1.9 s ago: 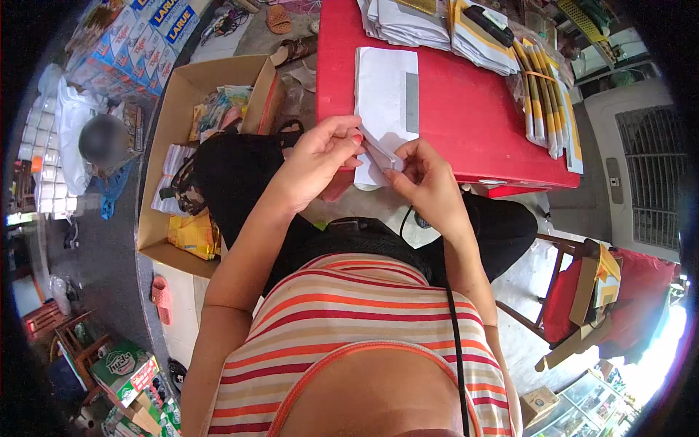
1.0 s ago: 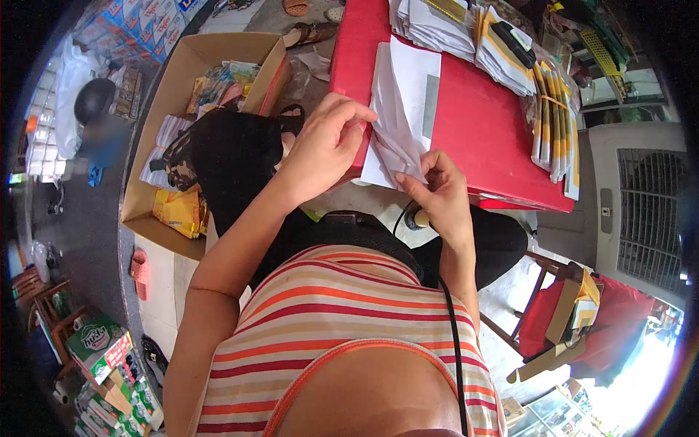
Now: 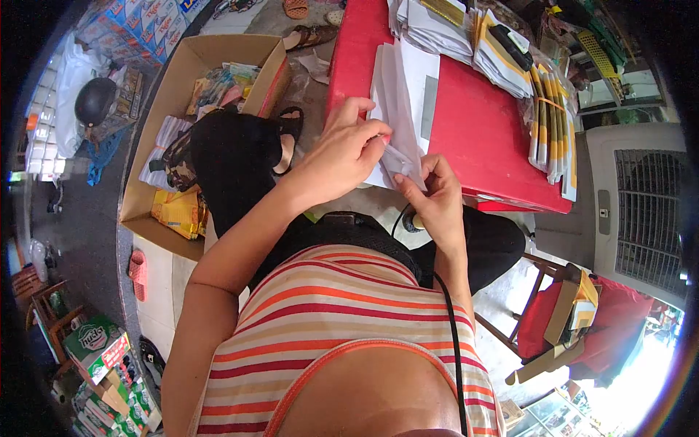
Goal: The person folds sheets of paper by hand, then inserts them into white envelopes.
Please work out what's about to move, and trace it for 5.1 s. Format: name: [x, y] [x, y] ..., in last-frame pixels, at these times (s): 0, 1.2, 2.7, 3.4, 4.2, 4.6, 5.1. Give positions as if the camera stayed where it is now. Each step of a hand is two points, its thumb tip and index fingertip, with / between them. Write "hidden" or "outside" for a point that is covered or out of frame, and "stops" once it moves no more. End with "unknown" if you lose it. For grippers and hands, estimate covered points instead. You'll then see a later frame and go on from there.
left hand: [380, 140]/[384, 129] [359, 141]/[383, 122] [356, 149]/[384, 141] [354, 163]/[391, 160] [346, 146]/[378, 131] [355, 140]/[382, 130] [359, 145]/[386, 140]
right hand: [396, 179]/[416, 178] [390, 177]/[403, 171] [391, 177]/[405, 167] [390, 178]/[399, 152] [386, 181]/[403, 177] [385, 183]/[404, 179] [385, 178]/[406, 169]

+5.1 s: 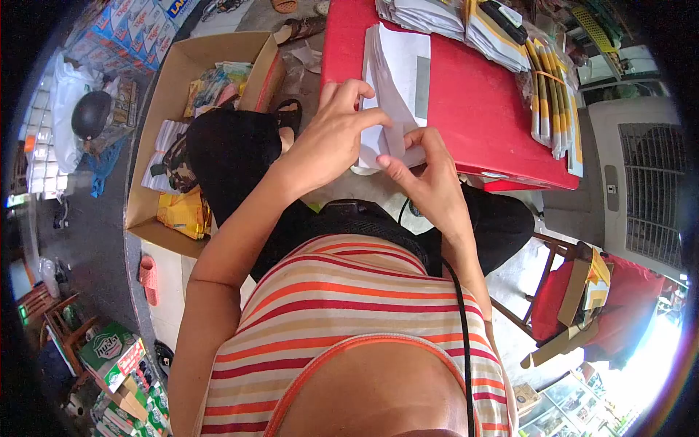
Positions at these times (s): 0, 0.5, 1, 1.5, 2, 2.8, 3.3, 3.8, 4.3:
stack of white paper with silver patch: [393, 92] [384, 74] [393, 82] [394, 81] [369, 73] [359, 84] stops
white paper sheets with silver square: hidden [420, 90] [459, 106] [458, 106] [442, 109] [443, 97] [439, 95] stops
left hand: [354, 128]/[381, 121] [383, 126]/[398, 115] [431, 142]/[437, 124] [435, 156]/[436, 123] [374, 137]/[416, 125] [416, 124]/[410, 109] [450, 173]/[451, 132] stops
right hand: [383, 159]/[405, 149] [433, 155]/[425, 130] [463, 185]/[468, 158] [474, 179]/[468, 167] [487, 171]/[482, 161] [486, 132]/[489, 135] [479, 123]/[488, 124] [480, 120]/[489, 123] [478, 117]/[487, 122]

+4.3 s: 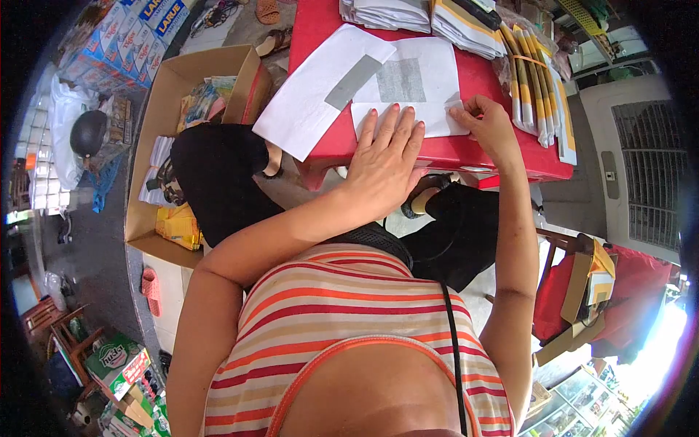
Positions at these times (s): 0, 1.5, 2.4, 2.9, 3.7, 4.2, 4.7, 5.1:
white paper sheets with silver square: [406, 90] [408, 89] [411, 85] [423, 91] [428, 95] [436, 96] [444, 101] [444, 109]
left hand: [422, 172]/[419, 126] [432, 165]/[426, 115] [427, 139]/[420, 105] [442, 130]/[445, 100] [446, 134]/[460, 109] [450, 123]/[444, 99] [423, 99]/[419, 76] [421, 96]/[420, 55]
right hand: [452, 110]/[463, 114] [450, 144]/[456, 128] [438, 52]/[443, 58] [464, 66]/[471, 65] [471, 67]/[469, 63] [487, 83]/[485, 77] [491, 91]/[487, 83] [496, 120]/[484, 102]

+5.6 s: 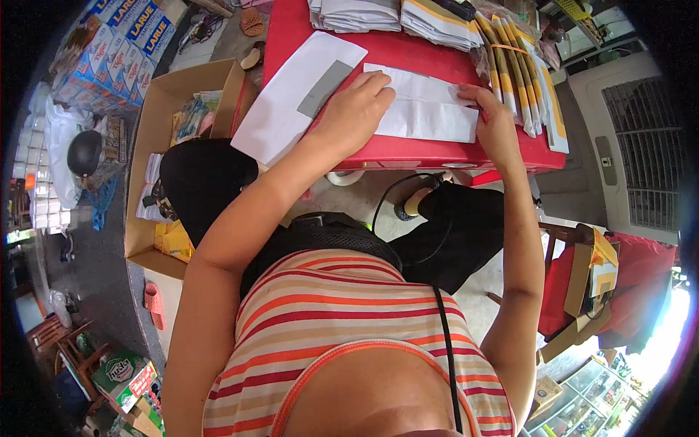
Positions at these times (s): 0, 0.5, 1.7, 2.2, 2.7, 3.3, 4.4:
white paper sheets with silver square: [418, 105] [416, 105] [408, 105] [409, 104] [403, 139] [378, 97] outside
left hand: [376, 104]/[389, 91] [376, 103]/[386, 94] [386, 101]/[392, 85] [374, 98]/[373, 82] [347, 168]/[371, 131] [308, 83]/[337, 69] [348, 0]/[357, 1]
right hand: [479, 111]/[463, 92] [475, 115]/[456, 94] [420, 108]/[416, 86] [444, 112]/[454, 92] [446, 139]/[446, 115] outside outside

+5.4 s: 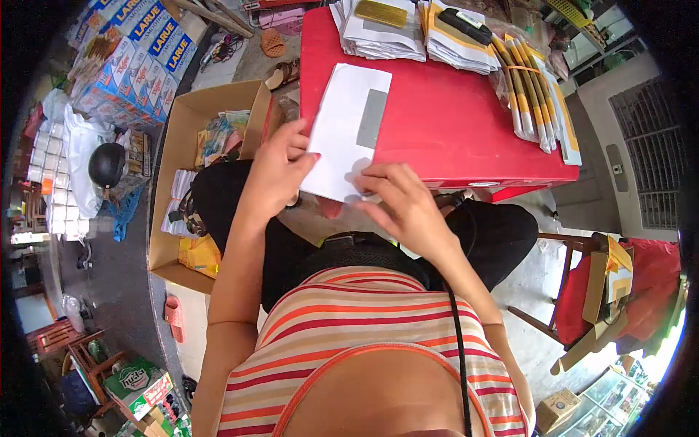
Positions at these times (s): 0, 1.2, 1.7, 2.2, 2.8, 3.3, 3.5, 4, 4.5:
stack of white paper with silver patch: [348, 129] [375, 130] [382, 131] [384, 129] stops
left hand: [314, 155]/[306, 125] [360, 159]/[365, 139] [366, 161]/[370, 138] [366, 160]/[371, 137] [368, 161]/[369, 139] [371, 163]/[367, 139] [373, 165]/[368, 139] [379, 170]/[374, 140] [378, 168]/[373, 139]
right hand: [363, 204]/[364, 181] [382, 213]/[387, 197] [383, 213]/[392, 202] [388, 206]/[389, 178] [392, 204]/[395, 193] [391, 205]/[406, 201] [395, 200]/[406, 191] [391, 205]/[397, 200] [390, 207]/[404, 206]

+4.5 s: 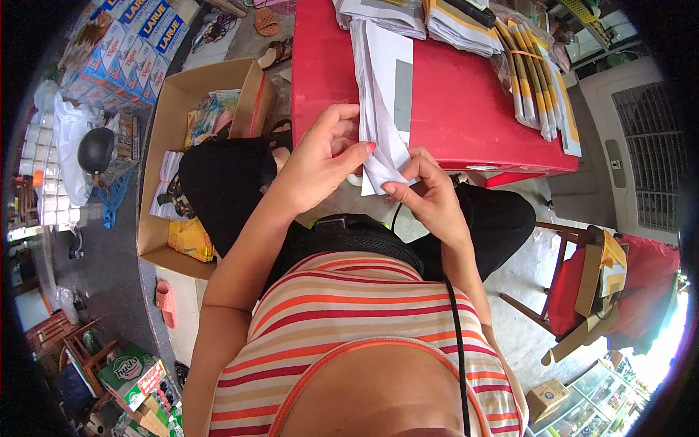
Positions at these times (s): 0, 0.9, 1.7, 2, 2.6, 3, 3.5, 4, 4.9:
stack of white paper with silver patch: [386, 104] [387, 104] [382, 105] [379, 106] [358, 113] [335, 113] [333, 102] [327, 97] [325, 98]
white paper sheets with silver square: hidden hidden hidden hidden [373, 115] [396, 108] [389, 99] [391, 105] [406, 111]
left hand: [372, 146]/[368, 115] [366, 148]/[359, 91] [364, 147]/[360, 99] [359, 148]/[364, 128] [357, 147]/[359, 134] [319, 129]/[318, 111] [320, 123]/[312, 100] [356, 172]/[374, 133] [364, 175]/[387, 151]
right hand: [384, 187]/[399, 187] [384, 184]/[388, 172] [381, 189]/[400, 182] [382, 188]/[401, 185] [378, 173]/[382, 158] [413, 153]/[418, 133] [413, 168]/[407, 145] [436, 165]/[428, 151] [473, 168]/[470, 156]

